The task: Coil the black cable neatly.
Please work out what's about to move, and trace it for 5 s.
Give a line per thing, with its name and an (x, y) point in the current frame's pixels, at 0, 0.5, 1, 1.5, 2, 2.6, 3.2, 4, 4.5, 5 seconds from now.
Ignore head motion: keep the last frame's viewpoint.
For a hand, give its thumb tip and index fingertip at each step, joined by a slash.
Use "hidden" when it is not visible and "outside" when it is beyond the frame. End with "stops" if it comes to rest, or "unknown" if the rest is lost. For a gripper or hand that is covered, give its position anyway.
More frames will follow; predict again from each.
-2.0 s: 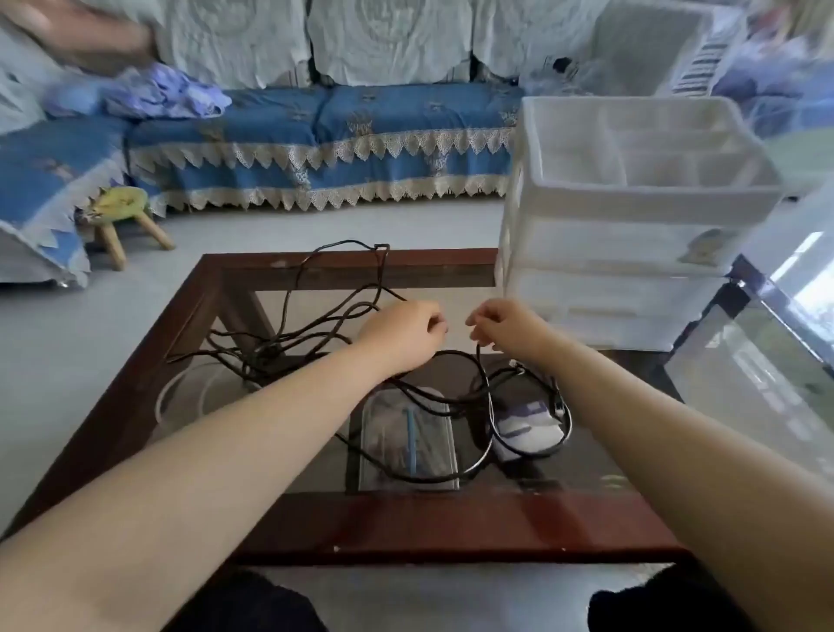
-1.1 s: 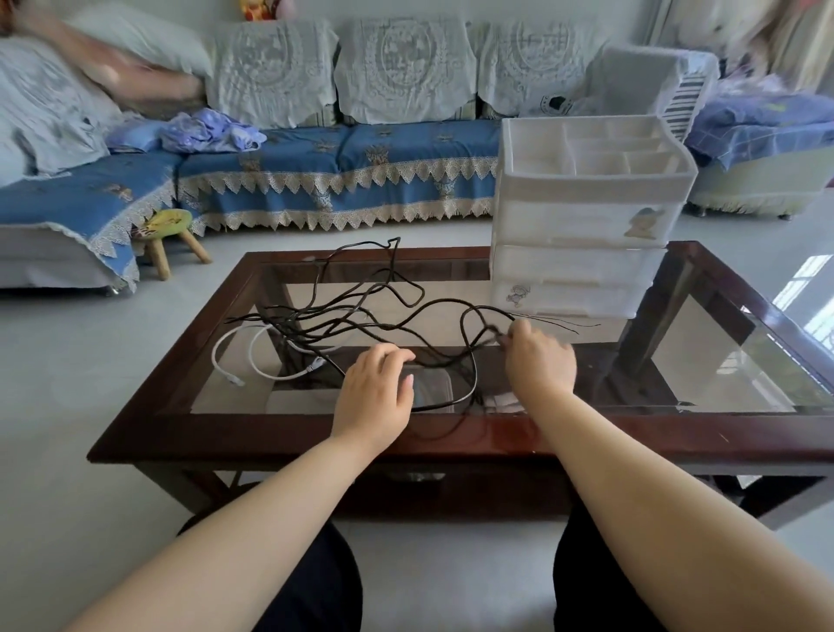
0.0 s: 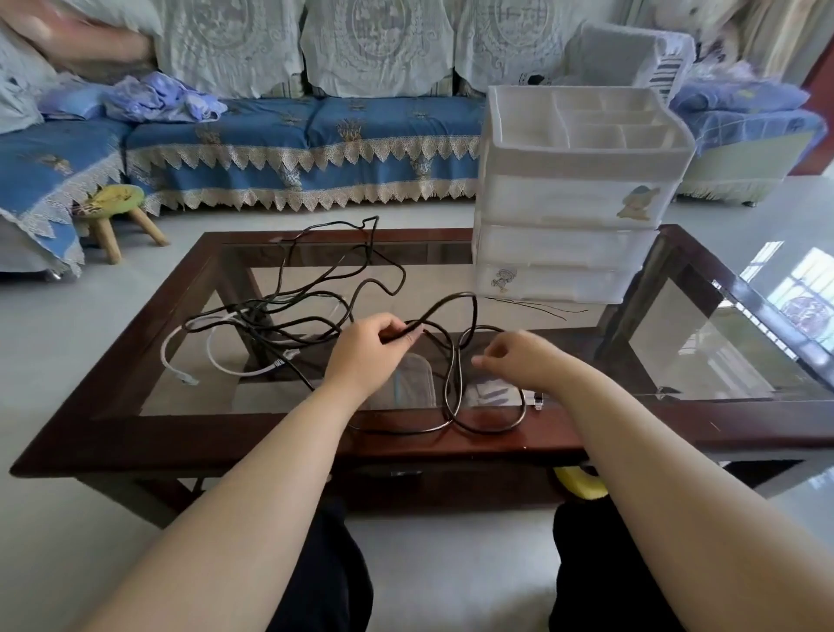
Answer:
long black network cable: (388, 335) (347, 312) (373, 373) (364, 385) (355, 315) (358, 321) (389, 343) (408, 392) (318, 366) (303, 367)
left hand: (418, 327)/(410, 340) (371, 301)/(360, 326) (394, 354)/(392, 378) (363, 318)/(384, 335) (345, 309)/(375, 322) (368, 325)/(384, 343) (405, 335)/(396, 369) (394, 318)/(437, 338) (259, 299)/(277, 306) (239, 291)/(275, 288)
right hand: (473, 359)/(486, 364) (464, 441)/(475, 394) (426, 368)/(428, 370) (456, 350)/(449, 363) (433, 327)/(432, 321) (423, 305)/(424, 311) (427, 349)/(417, 344) (473, 283)/(466, 310) (400, 355)/(393, 342) (401, 314)/(395, 275)

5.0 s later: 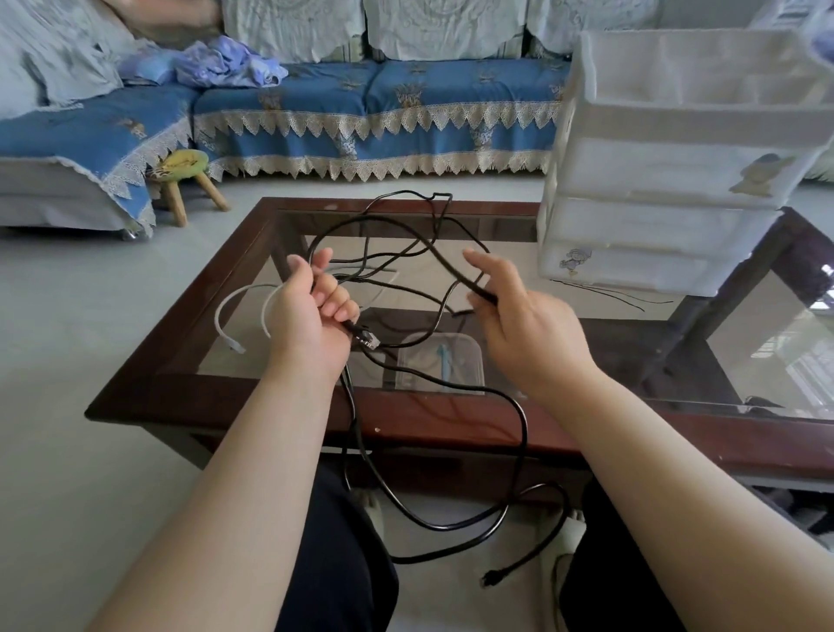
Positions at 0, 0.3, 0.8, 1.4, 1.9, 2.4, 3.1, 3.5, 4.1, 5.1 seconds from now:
long black network cable: (358, 341) (368, 341) (417, 359) (438, 339) (429, 344) (390, 334) (404, 344) (424, 366) (462, 387) (411, 354)
left hand: (296, 255)/(333, 254) (319, 268)/(338, 278) (430, 281)/(443, 310) (460, 309)/(446, 333) (445, 282)/(431, 335) (341, 250)/(335, 287) (381, 268)/(398, 289) (429, 298)/(450, 323) (462, 336)/(444, 348) (362, 273)/(354, 305)
right hand: (470, 292)/(465, 246) (481, 286)/(469, 270) (434, 342)/(434, 351) (444, 317)/(459, 312) (465, 284)/(464, 339) (503, 259)/(529, 273) (439, 344)/(450, 338) (412, 379)/(424, 347) (436, 337)/(465, 329) (516, 288)/(532, 331)

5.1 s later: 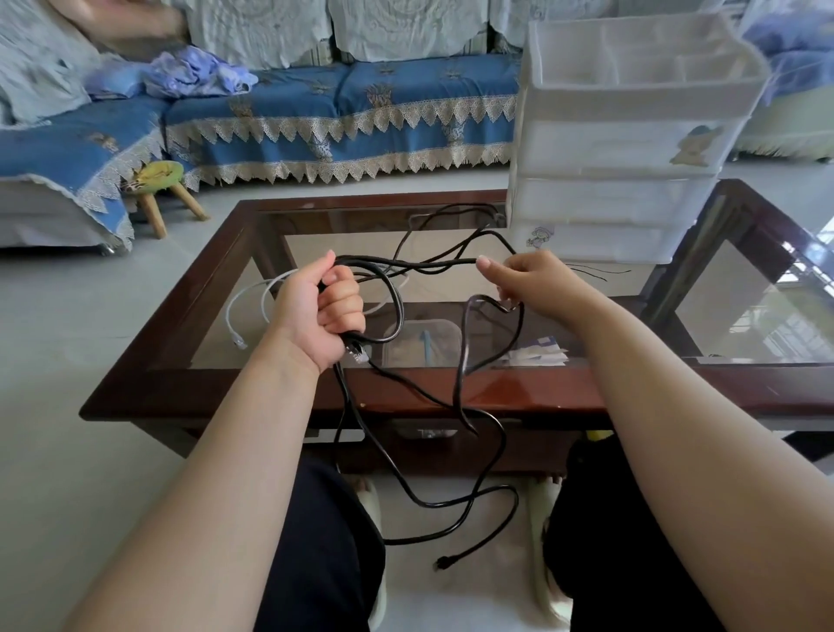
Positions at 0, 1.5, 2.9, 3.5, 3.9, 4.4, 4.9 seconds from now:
long black network cable: (384, 326) (383, 330) (399, 318) (402, 318) (409, 318) (412, 327) (382, 300)
left hand: (333, 254)/(326, 282) (378, 260)/(383, 292) (347, 246)/(369, 284) (370, 258)/(372, 295) (364, 237)/(376, 295) (397, 255)/(375, 303) (327, 235)/(334, 280)
right hand: (477, 258)/(495, 298) (397, 324)/(406, 340) (413, 334)/(400, 305) (429, 335)/(411, 306) (416, 295)/(422, 309) (462, 275)/(469, 302) (429, 281)/(444, 319)

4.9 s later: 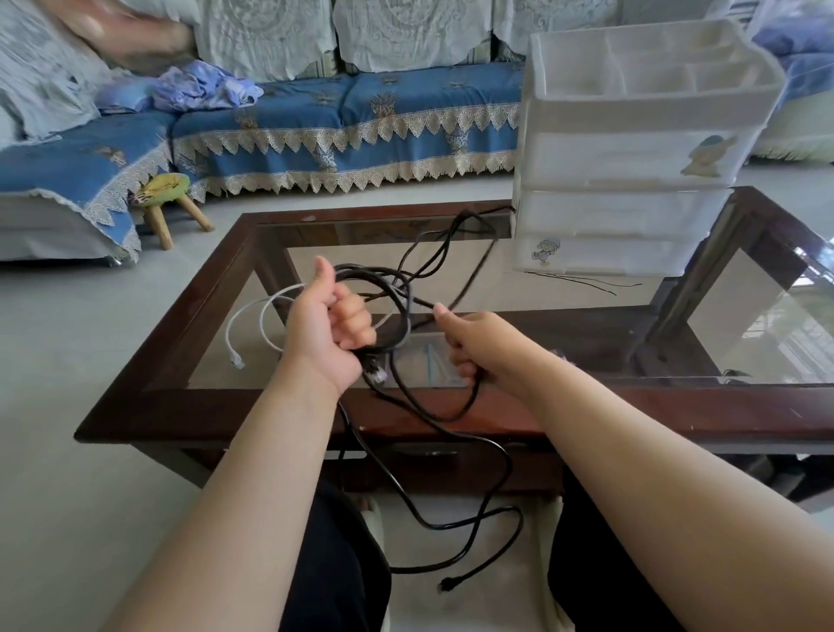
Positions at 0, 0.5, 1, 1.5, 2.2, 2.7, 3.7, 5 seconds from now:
long black network cable: (380, 323) (337, 314) (358, 337) (385, 351) (429, 372) (445, 377) (426, 359) (340, 313)
left hand: (324, 257)/(330, 304) (275, 289)/(278, 317) (294, 265)/(319, 312) (358, 283)/(369, 318) (408, 292)/(423, 352) (415, 289)/(424, 358) (400, 279)/(398, 327) (277, 259)/(278, 307)
right hand: (430, 302)/(445, 342) (471, 276)/(472, 282) (395, 385)/(398, 386) (404, 348)/(400, 351) (407, 330)/(451, 322) (446, 318)/(476, 335) (421, 293)/(444, 332) (458, 303)/(487, 337)

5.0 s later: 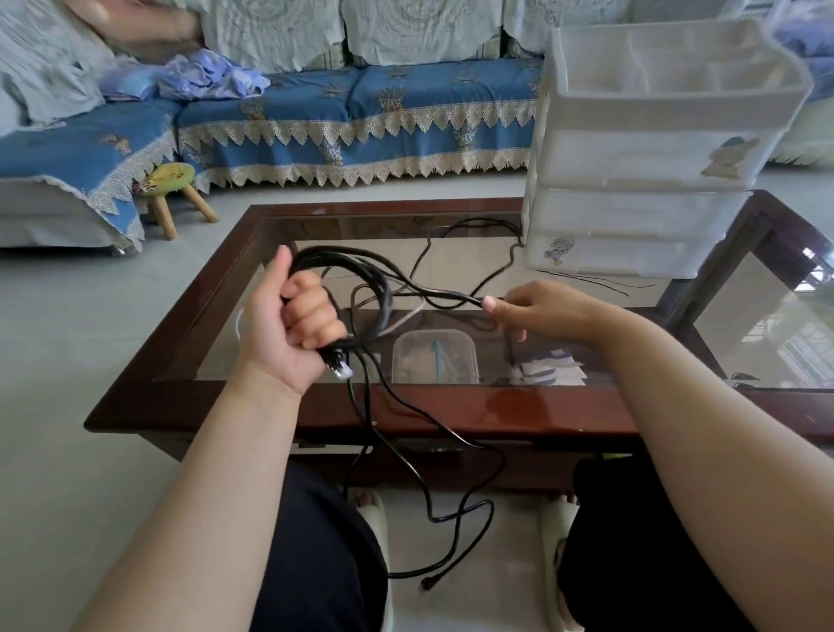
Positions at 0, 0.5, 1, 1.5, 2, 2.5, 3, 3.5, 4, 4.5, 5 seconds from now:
long black network cable: (358, 306) (366, 317) (374, 313) (405, 336) (416, 373) (450, 407) (448, 372) (428, 352) (408, 321) (334, 313) (352, 316)
left hand: (297, 250)/(299, 298) (305, 263)/(315, 303) (320, 258)/(335, 302) (381, 263)/(384, 316) (416, 298)/(422, 340) (457, 323)/(443, 388) (423, 290)/(411, 348) (406, 281)/(390, 333) (366, 268)/(367, 308) (283, 303)/(287, 313) (301, 271)/(325, 298)
right hand: (478, 299)/(503, 333) (490, 293)/(503, 300) (446, 364)/(455, 380) (417, 389)/(441, 387) (404, 370)/(421, 357) (441, 365)/(450, 338) (487, 337)/(510, 338) (491, 302)/(495, 332) (462, 309)/(466, 353) (441, 349)/(454, 353) (417, 372)/(416, 372)

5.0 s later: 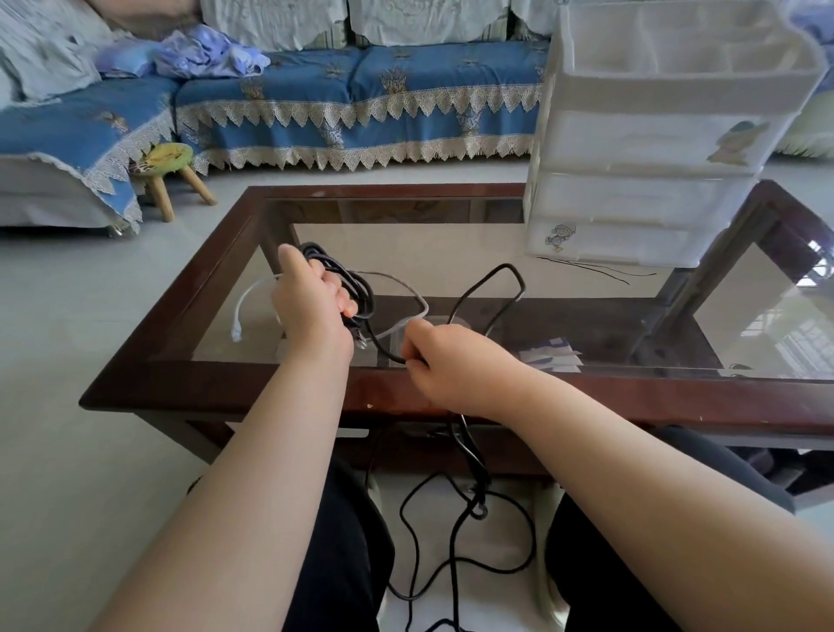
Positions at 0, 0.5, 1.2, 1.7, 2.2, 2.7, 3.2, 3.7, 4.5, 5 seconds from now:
long black network cable: (349, 297) (403, 369) (427, 386) (413, 335) (428, 334) (431, 355) (375, 337) (417, 355) (435, 349) (400, 336)
left hand: (298, 252)/(322, 279) (398, 269)/(410, 318) (434, 305)/(441, 351) (372, 255)/(411, 305) (457, 300)/(408, 347) (460, 315)/(413, 352) (345, 262)/(338, 330) (375, 273)/(368, 346) (374, 262)/(396, 344) (357, 261)/(345, 329)
right hand: (414, 355)/(412, 355) (418, 362)/(418, 359) (416, 355)/(432, 320) (414, 316)/(448, 324) (432, 332)/(447, 326) (484, 328)/(477, 322) (483, 399)/(464, 403) (435, 364)/(423, 342) (469, 282)/(478, 339) (455, 293)/(505, 326)

